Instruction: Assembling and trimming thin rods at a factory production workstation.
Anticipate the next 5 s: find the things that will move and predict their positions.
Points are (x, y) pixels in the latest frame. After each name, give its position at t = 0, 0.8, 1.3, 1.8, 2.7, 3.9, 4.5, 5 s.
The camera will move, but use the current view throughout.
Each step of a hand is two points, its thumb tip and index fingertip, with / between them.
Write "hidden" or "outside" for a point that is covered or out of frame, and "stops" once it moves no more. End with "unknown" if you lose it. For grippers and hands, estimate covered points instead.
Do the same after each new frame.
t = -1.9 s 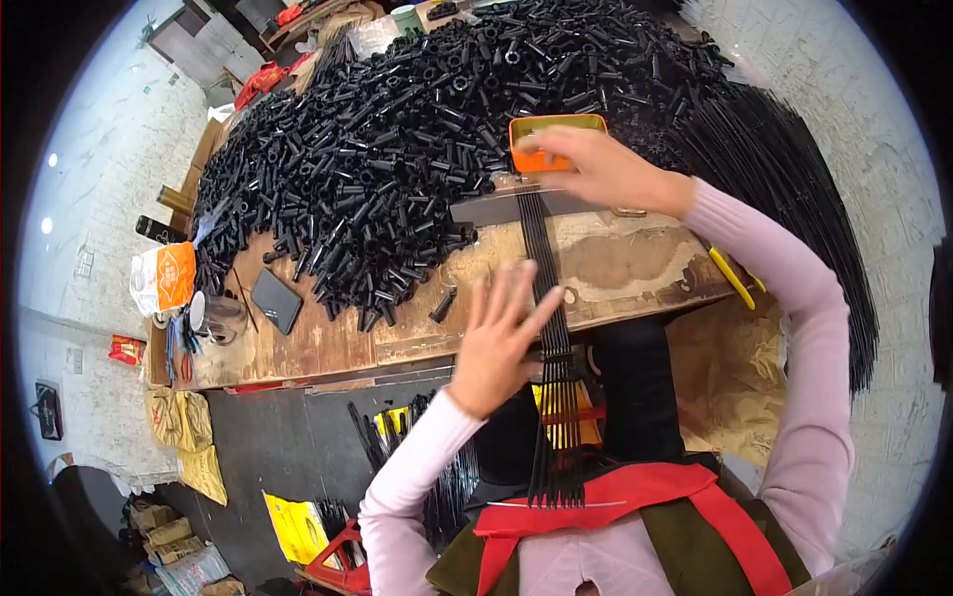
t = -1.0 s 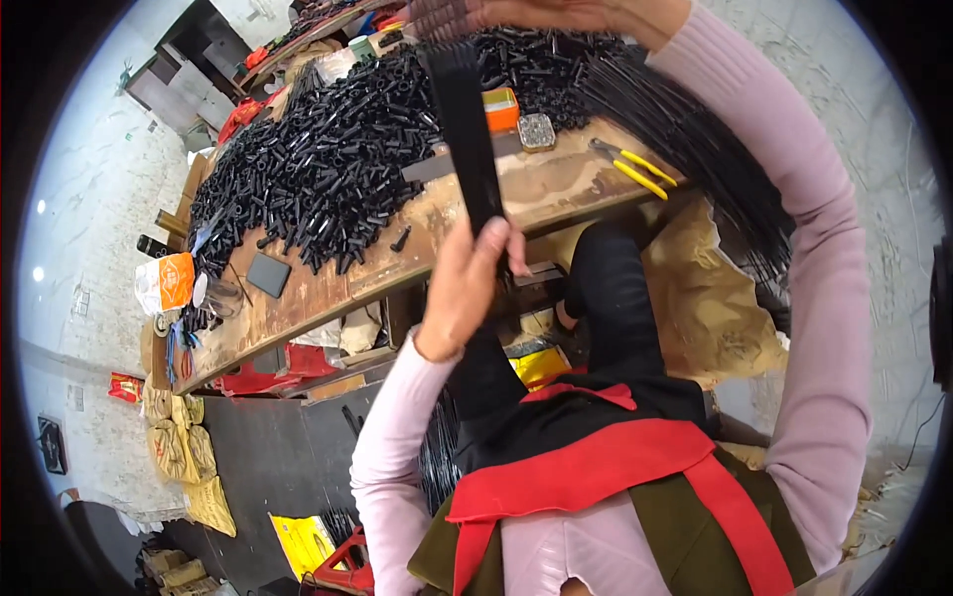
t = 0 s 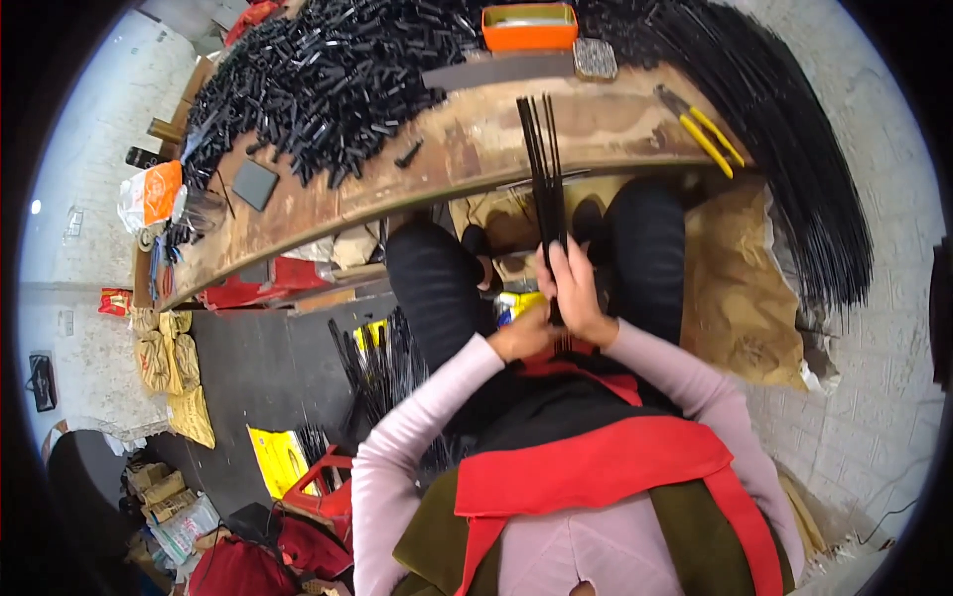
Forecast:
bundle of thin black rods: (552, 231) (564, 224) (557, 218) (528, 229) (570, 375) (578, 388) stops
black plastic sleeve: (408, 152) (408, 152) (408, 152) (415, 187) (432, 269) (444, 280) (440, 282) (441, 291)
left hand: (573, 335)/(576, 312) (338, 89)/(327, 86) (384, 133)/(378, 117) (529, 106)/(531, 115) (439, 236)/(449, 233) (479, 255)/(488, 243) (477, 259)/(489, 247) (492, 276)/(481, 246)
right hand: (551, 247)/(538, 257) (544, 208)/(543, 207) (540, 201)/(538, 199) (552, 205)/(509, 225) (528, 309)/(526, 303) (529, 302)/(529, 294) stops

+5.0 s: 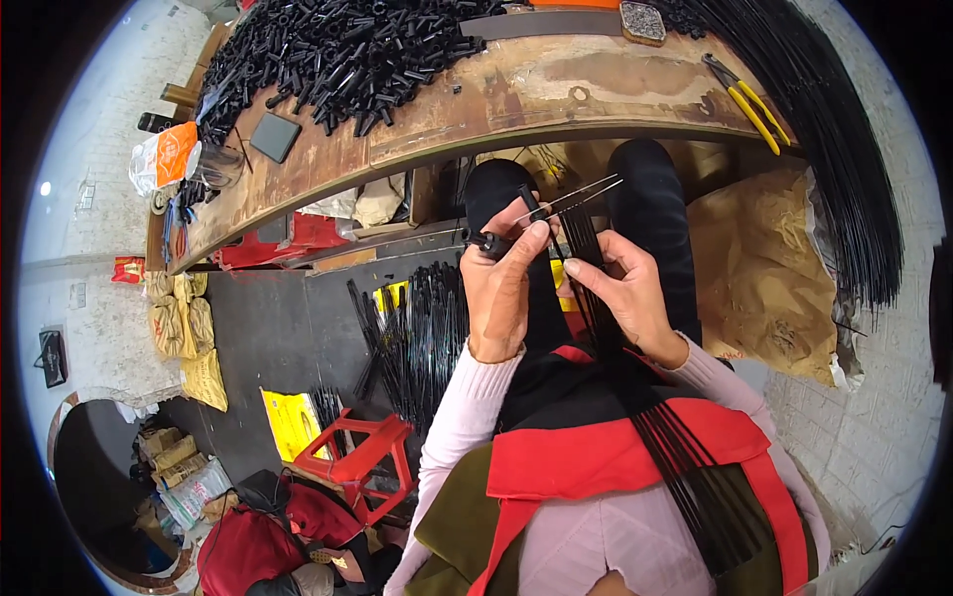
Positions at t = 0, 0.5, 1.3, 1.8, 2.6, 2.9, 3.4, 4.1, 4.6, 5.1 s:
black plastic sleeve: (485, 241) (488, 238) (503, 245) (512, 239) (508, 247) (509, 253) (526, 169) (522, 169) (528, 170) (532, 169)
left hand: (540, 229)/(529, 199) (536, 225)/(531, 194) (530, 229)/(542, 199) (530, 222)/(569, 213) (535, 226)/(560, 218) (537, 230)/(561, 214) (556, 161)/(583, 153) (527, 178)/(525, 155) stops
right hand: (571, 265)/(570, 254) (572, 249)/(564, 236) (573, 257)/(559, 248) (577, 259)/(561, 246) (574, 257)/(558, 241) (573, 258)/(556, 241) (573, 254)/(551, 226) stops

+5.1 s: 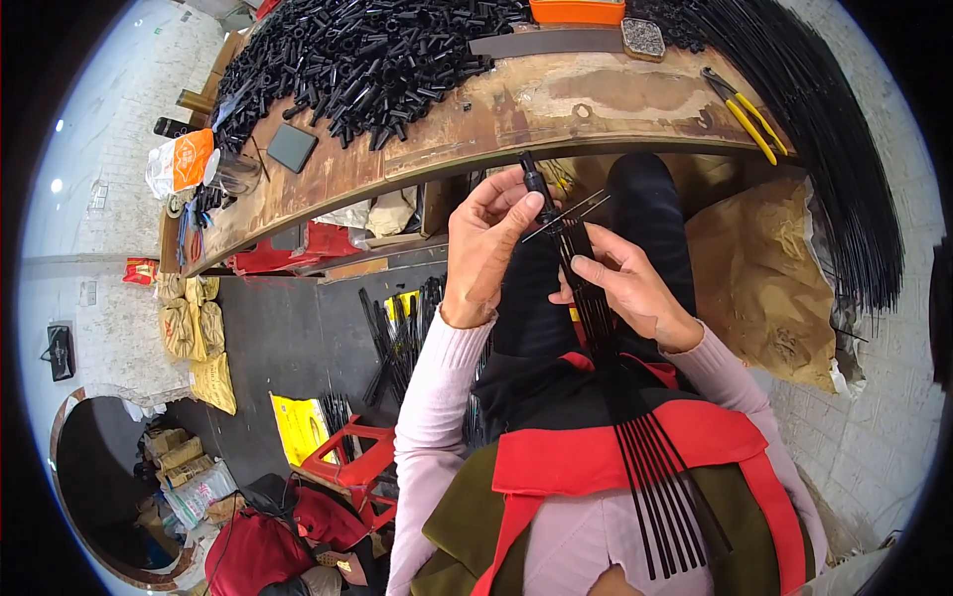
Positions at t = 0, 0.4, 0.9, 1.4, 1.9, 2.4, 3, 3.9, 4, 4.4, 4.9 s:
bundle of thin black rods: (608, 361) (606, 359) (604, 356) (606, 357) (606, 356) (608, 354) (598, 325) (526, 252) (524, 251) (517, 252) (515, 251)
black plastic sleeve: (536, 185) (531, 184) (526, 192) (518, 200) (521, 202) (521, 199) (516, 183) (488, 162) (485, 161) (471, 159) (461, 166)
left hand: (537, 198)/(529, 175) (537, 202)/(523, 178) (540, 233)/(491, 174) (532, 240)/(515, 178) (528, 242)/(508, 178) (530, 243)/(517, 178) (532, 228)/(525, 191) (502, 214)/(494, 181) (498, 213)/(491, 179) (488, 209)/(481, 170) (471, 212)/(482, 177)
right hand: (575, 262)/(555, 238) (574, 259)/(554, 234) (569, 261)/(548, 233) (567, 267)/(541, 248) (566, 269)/(541, 247) (567, 267)/(542, 242) (564, 252)/(539, 232) (541, 237)/(535, 214) (539, 235)/(534, 214) (527, 227)/(518, 214) (523, 226)/(512, 218)

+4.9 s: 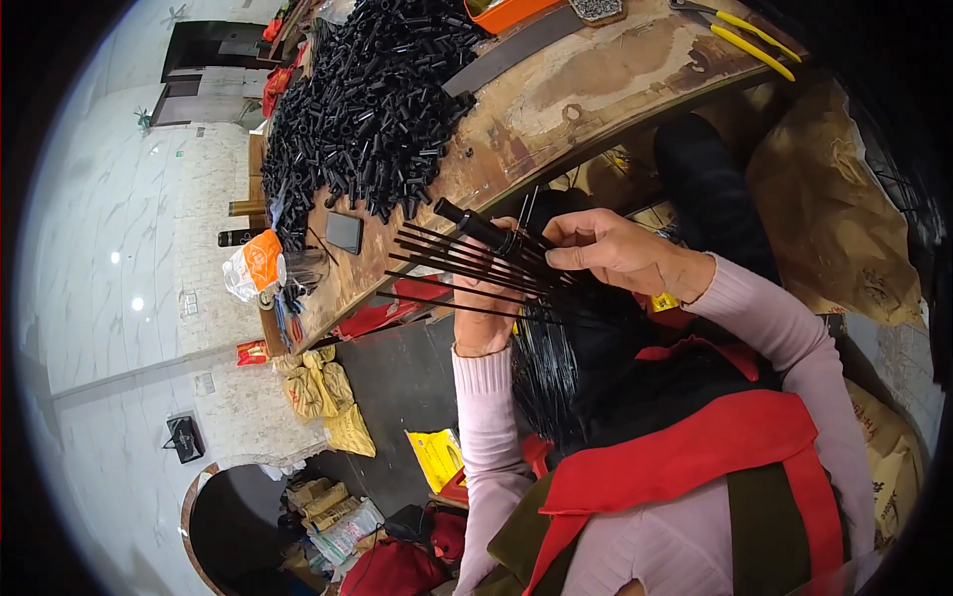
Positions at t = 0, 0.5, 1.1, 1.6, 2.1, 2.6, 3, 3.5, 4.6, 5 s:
bundle of thin black rods: (551, 286) (555, 254) (550, 275) (554, 278) (559, 278) (562, 282) (583, 273) (555, 300) (591, 287) (599, 287)
black plastic sleeve: (474, 223) (485, 170) (477, 188) (481, 196) (488, 196) (493, 201) (517, 203) hidden (559, 223) (572, 215)
yellow-handled cutting pliers: (736, 33) (736, 33) (736, 33) (736, 33) (736, 33) (736, 33) (736, 33) (691, 28) (681, 263) (688, 255)
left hand: (496, 264)/(498, 224) (488, 220)/(516, 193) (534, 232)/(523, 222) (544, 224)/(537, 216) (553, 226)/(543, 216) (551, 230)/(552, 219) (575, 231)/(571, 223) (595, 277)/(610, 281) (623, 275)/(630, 241) (633, 273)/(633, 223)
right hand: (550, 260)/(539, 254) (553, 227)/(549, 216) (555, 238)/(546, 223) (559, 241)/(554, 232) (566, 233)/(561, 223) (563, 240)/(549, 245) (585, 239)/(554, 251) (714, 82)/(724, 70) (696, 281)/(665, 250) (717, 297)/(709, 248)

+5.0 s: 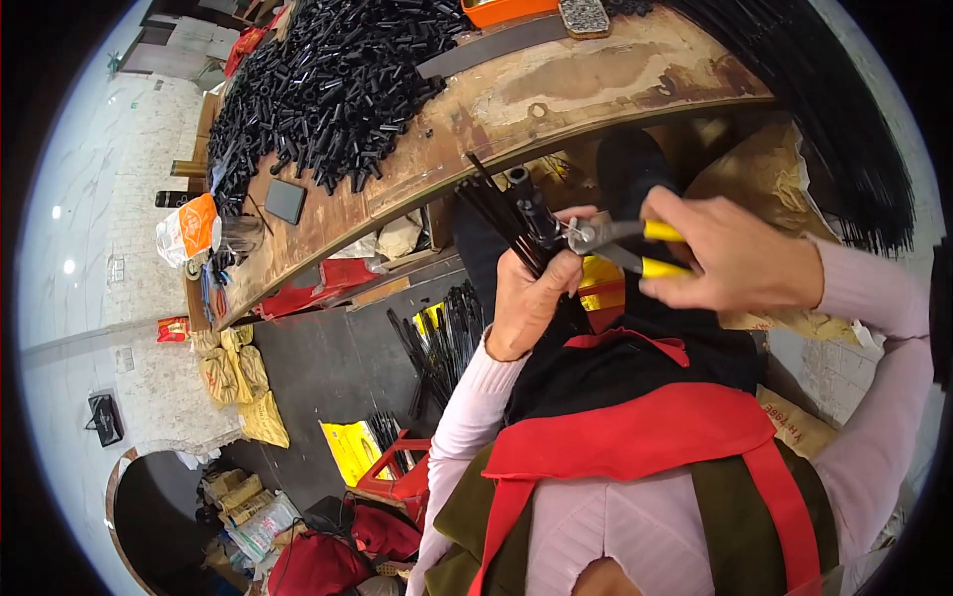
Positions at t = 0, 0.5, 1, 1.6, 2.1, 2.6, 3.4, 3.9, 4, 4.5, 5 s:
bundle of thin black rods: (545, 268) (543, 260) (535, 259) (534, 267) (541, 275) (537, 283) (528, 265) (524, 263) (528, 264) (537, 270) (515, 267)
black plastic sleeve: (527, 198) (517, 184) (514, 188) (517, 194) (521, 208) (521, 221) (505, 196) (502, 197) (508, 197) (529, 205) (497, 209)
yellow-handled cutting pliers: (634, 246) (629, 208) (615, 225) (614, 251) (633, 265) (629, 279) (615, 233) (596, 198) (594, 188) (590, 189) (594, 205)
left hand: (582, 255)/(582, 215) (565, 233)/(578, 203) (559, 237)/(572, 198) (553, 246)/(568, 229) (558, 260)/(574, 252) (558, 277)/(566, 254) (552, 234)/(557, 235) (544, 238)/(549, 247) (548, 237)/(553, 246) (562, 255)/(563, 253) (551, 254)/(549, 249)
right hand: (659, 285)/(654, 242) (648, 236)/(640, 190) (652, 247)/(645, 215) (629, 267)/(634, 247) (641, 271)/(650, 272) (637, 285)/(665, 313) (618, 254)/(646, 255) (644, 206)/(589, 163) (643, 192)/(581, 159) (642, 158)/(579, 146) (630, 212)/(582, 195)

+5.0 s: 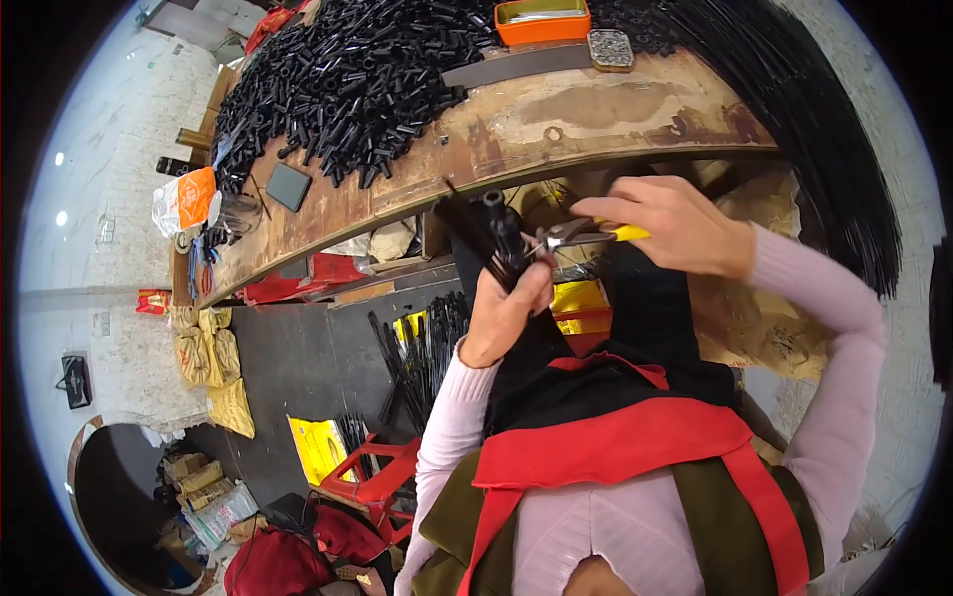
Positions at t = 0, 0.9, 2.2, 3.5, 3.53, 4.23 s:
bundle of thin black rods: (514, 283) (532, 289) (531, 278) (531, 300) stops
black plastic sleeve: (503, 225) (525, 226) (523, 214) (531, 248) (527, 240) (535, 237)
yellow-handled cutting pliers: (608, 231) (626, 239) (625, 257) (634, 302) (628, 288) (628, 285)
left hand: (550, 274)/(548, 270) (563, 272)/(561, 282) (558, 262)/(555, 259) (575, 293)/(582, 251) (574, 289)/(580, 249) (572, 286)/(576, 260)
right hand: (628, 242)/(586, 221) (663, 239)/(608, 197) (648, 291)/(631, 241) (665, 350)/(641, 305) (660, 325)/(641, 275) (639, 299)/(624, 277)

